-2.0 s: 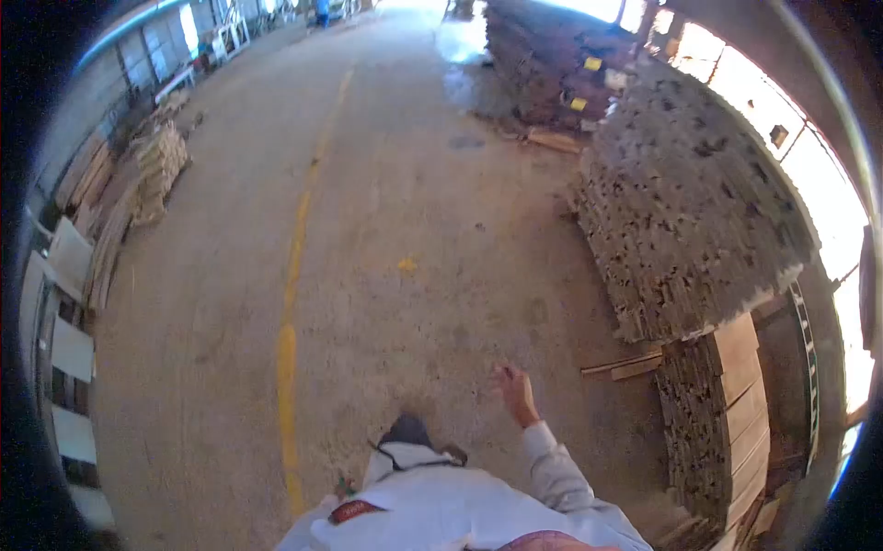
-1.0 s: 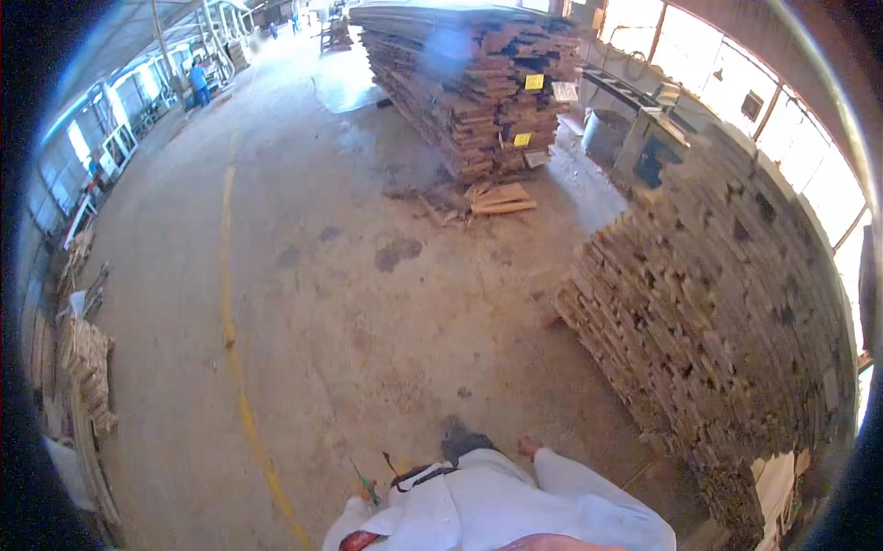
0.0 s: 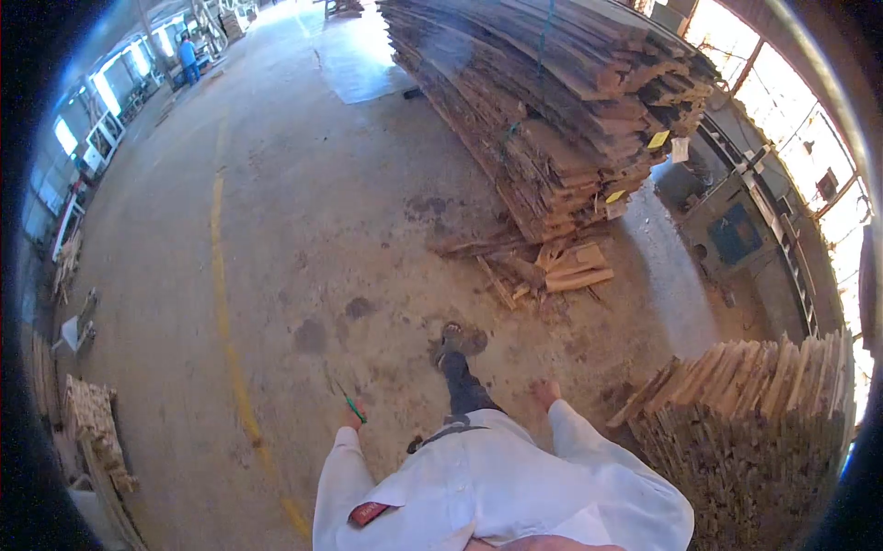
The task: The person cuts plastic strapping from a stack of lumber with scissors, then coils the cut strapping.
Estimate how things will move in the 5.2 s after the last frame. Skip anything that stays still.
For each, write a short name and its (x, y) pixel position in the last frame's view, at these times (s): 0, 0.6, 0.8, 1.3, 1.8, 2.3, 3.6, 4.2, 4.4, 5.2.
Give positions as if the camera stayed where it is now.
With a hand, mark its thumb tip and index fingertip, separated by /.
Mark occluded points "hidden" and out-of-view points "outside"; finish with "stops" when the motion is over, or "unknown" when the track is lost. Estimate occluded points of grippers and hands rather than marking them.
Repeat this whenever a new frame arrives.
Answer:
green-handled scissors: (353, 406) (346, 319) (345, 273) (331, 189) (422, 55) (506, 10) (526, 15) stops
green plastic strap with metal clip: (546, 34) (546, 34) (546, 34) (555, 10) (555, 13) stops
left hand: (365, 388)/(365, 395) (355, 293)/(354, 309) (357, 242)/(354, 256) (345, 175)/(339, 185) (423, 57)/(422, 55) (501, 10)/(504, 7) (522, 13)/(523, 10) stops
right hand: (530, 380)/(528, 385) (527, 59)/(529, 60) (529, 19)/(544, 22) (537, 2)/(536, 11) (539, 6)/(535, 12) (539, 11)/(535, 16) (540, 20)/(538, 28) (538, 18)/(535, 24) stops

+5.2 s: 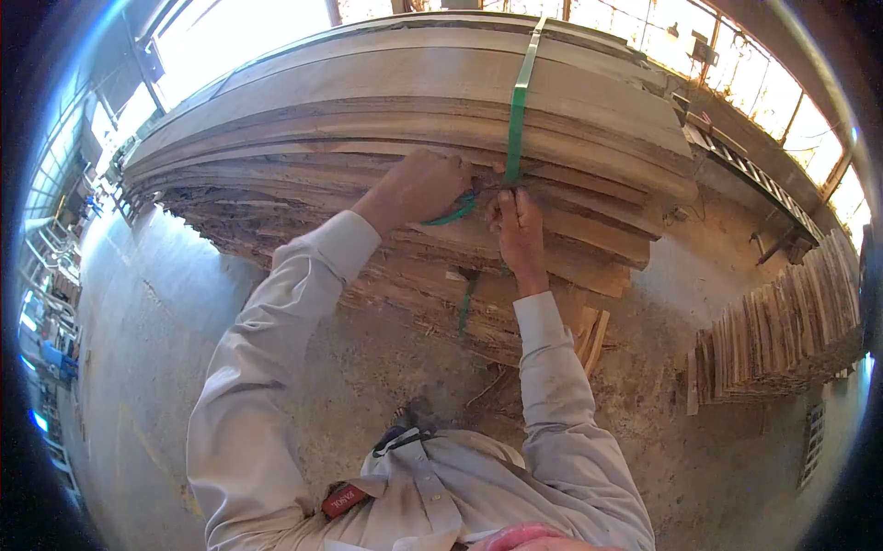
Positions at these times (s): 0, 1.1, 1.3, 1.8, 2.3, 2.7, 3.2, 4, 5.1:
green-handled scissors: (470, 196) (446, 306) (443, 289) (469, 44) (393, 135) (308, 428) (234, 516) (144, 437) (114, 306)
green plastic strap with metal clip: (513, 158) (465, 62) (465, 62) (476, 64) (402, 107) (370, 238) (261, 347) (185, 347) (138, 230)
left hand: (455, 188)/(454, 169) (448, 318)/(443, 304) (440, 296)/(428, 279) (476, 53)/(441, 57) (377, 164)/(356, 152) (311, 444)/(301, 426) (238, 525)/(233, 520) (143, 429)/(148, 434) (113, 302)/(119, 305)
right hand: (503, 191)/(491, 188) (447, 374)/(442, 377) (434, 393)/(430, 393) (411, 412)/(404, 410) (456, 397)/(466, 374) (394, 338)/(415, 307) (249, 387)/(240, 377) (176, 351)/(176, 365) (129, 229)/(133, 230)

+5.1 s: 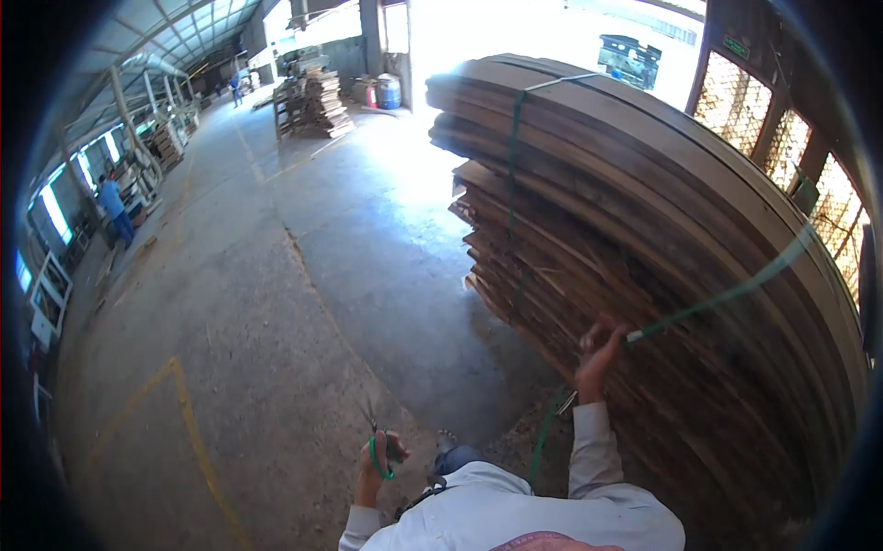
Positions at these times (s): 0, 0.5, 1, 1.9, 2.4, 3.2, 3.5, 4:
green-handled scissors: (377, 439) (357, 314) (362, 211) (481, 90) (494, 90) (499, 98) stops
green plastic strap with metal clip: (628, 339) (538, 153) (542, 150) (534, 149) stops
green plastic strap: (513, 152) (513, 152) (513, 152) (523, 129) stops
left hand: (381, 434)/(397, 441) (368, 305)/(367, 323) (369, 209)/(363, 219) (479, 93)/(471, 89) (487, 95)/(485, 84) (490, 98)/(484, 91) (489, 102)/(480, 95) (495, 105)/(479, 99)
right hand: (626, 327)/(604, 318) (524, 138)/(517, 137) (523, 138)/(521, 145) (521, 135)/(513, 140) stops

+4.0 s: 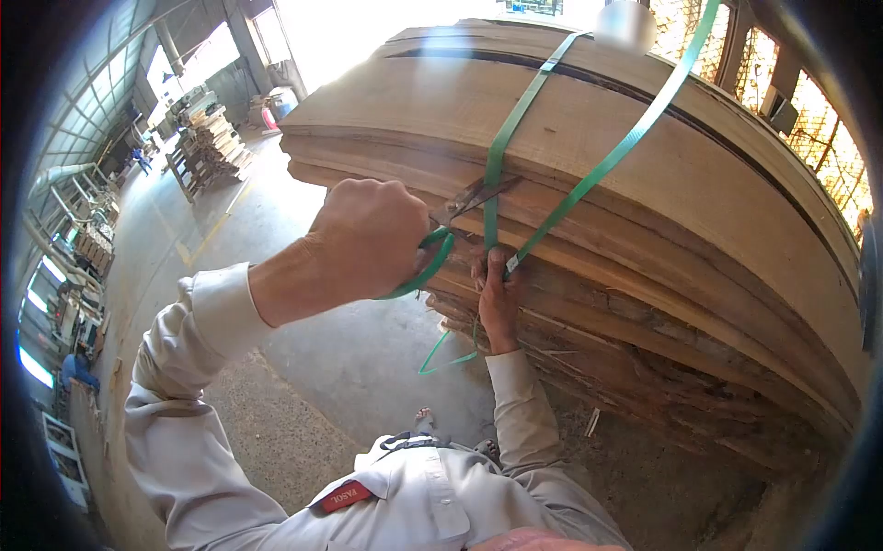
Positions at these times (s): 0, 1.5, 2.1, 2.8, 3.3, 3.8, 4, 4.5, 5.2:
green-handled scissors: (446, 220) (429, 186) (438, 196) (440, 190) (464, 234) (426, 306) (398, 339) (385, 437) (242, 531)
green plastic strap with metal clip: (513, 263) (513, 263) (510, 261) (511, 263) (502, 265) (511, 319) (499, 352) (441, 369) (454, 465)
green plastic strap: (491, 227) (490, 224) (491, 222) (491, 225) (472, 233) (489, 292) (478, 333) (412, 388) (391, 530)
left hand: (433, 244)/(387, 239) (419, 199)/(395, 175) (419, 203)/(390, 195) (416, 197)/(397, 176) (423, 254)/(404, 233) (418, 334)/(410, 313) (413, 359)/(414, 344) (401, 449)/(402, 445) (243, 528)/(251, 531)
right hand: (492, 250)/(478, 259) (497, 249)/(480, 268) (493, 247)/(482, 266) (495, 248)/(484, 271) (496, 255)/(485, 263) (497, 305)/(485, 321) (479, 341)/(467, 358) (419, 369)/(402, 391) (438, 460)/(435, 453)

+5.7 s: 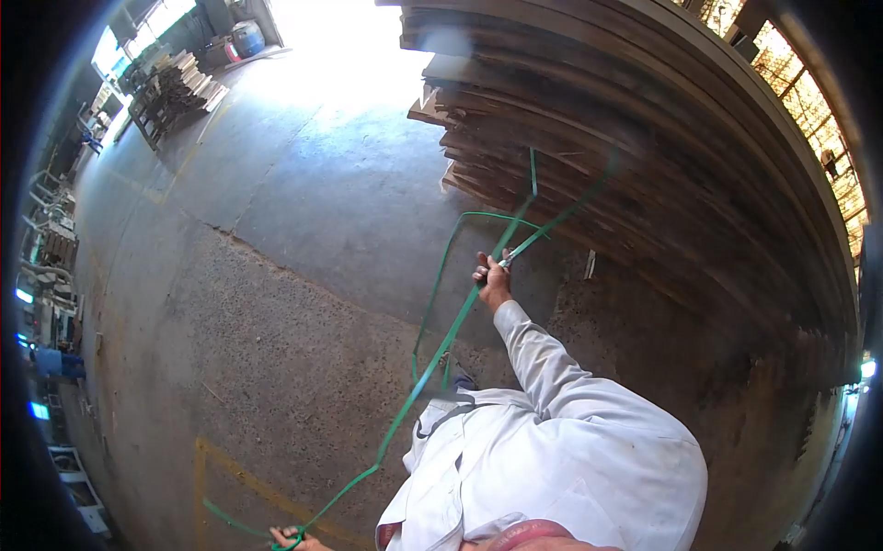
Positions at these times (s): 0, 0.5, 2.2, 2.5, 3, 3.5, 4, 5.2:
green-handled scissors: (287, 541) hidden (496, 497) (657, 436) (754, 414) (778, 448) (791, 470) (792, 492)
green plastic strap with metal clip: (508, 258) (601, 398) hidden hidden hidden outside outside (777, 534)
green plastic strap: (448, 337) (553, 442) outside outside outside outside outside (784, 516)
left hand: (268, 529)/(276, 526) outside (506, 499)/(487, 495) (654, 447)/(642, 441) (758, 415)/(756, 406) (790, 440)/(788, 433) (791, 471)/(789, 471) (792, 494)/(791, 492)
right hand: (490, 257)/(501, 250) (625, 395)/(620, 394) unknown

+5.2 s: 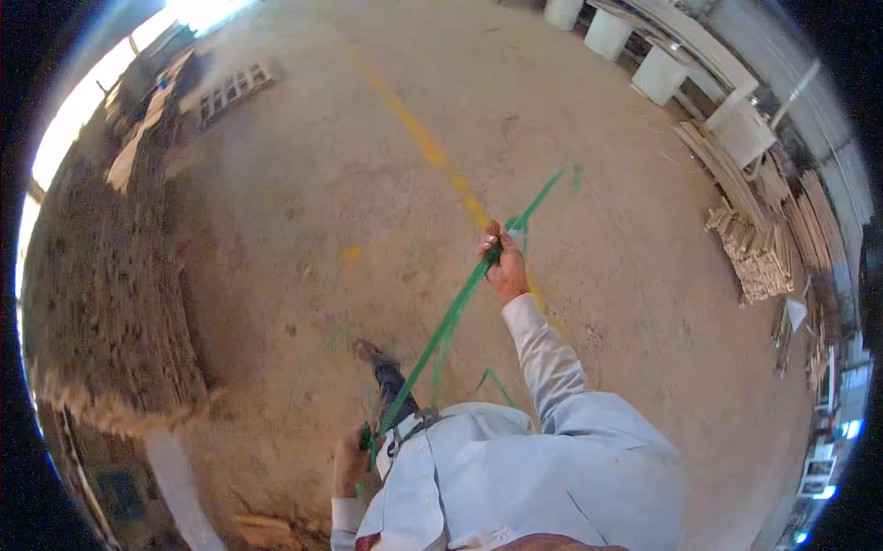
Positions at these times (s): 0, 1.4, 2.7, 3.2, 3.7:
green-handled scissors: (368, 435) (217, 199) (260, 38) (253, 27) (239, 37)
green plastic strap with metal clip: (510, 231) (317, 38) outside outside outside
green plastic strap: (448, 320) (285, 82) (333, 6) (314, 5) outside
left hand: (379, 442)/(371, 430) (216, 200)/(212, 202) (262, 37)/(259, 41) (256, 25)/(255, 28) (241, 35)/(242, 37)
right hand: (505, 229)/(494, 222) (326, 19)/(325, 18) outside outside outside

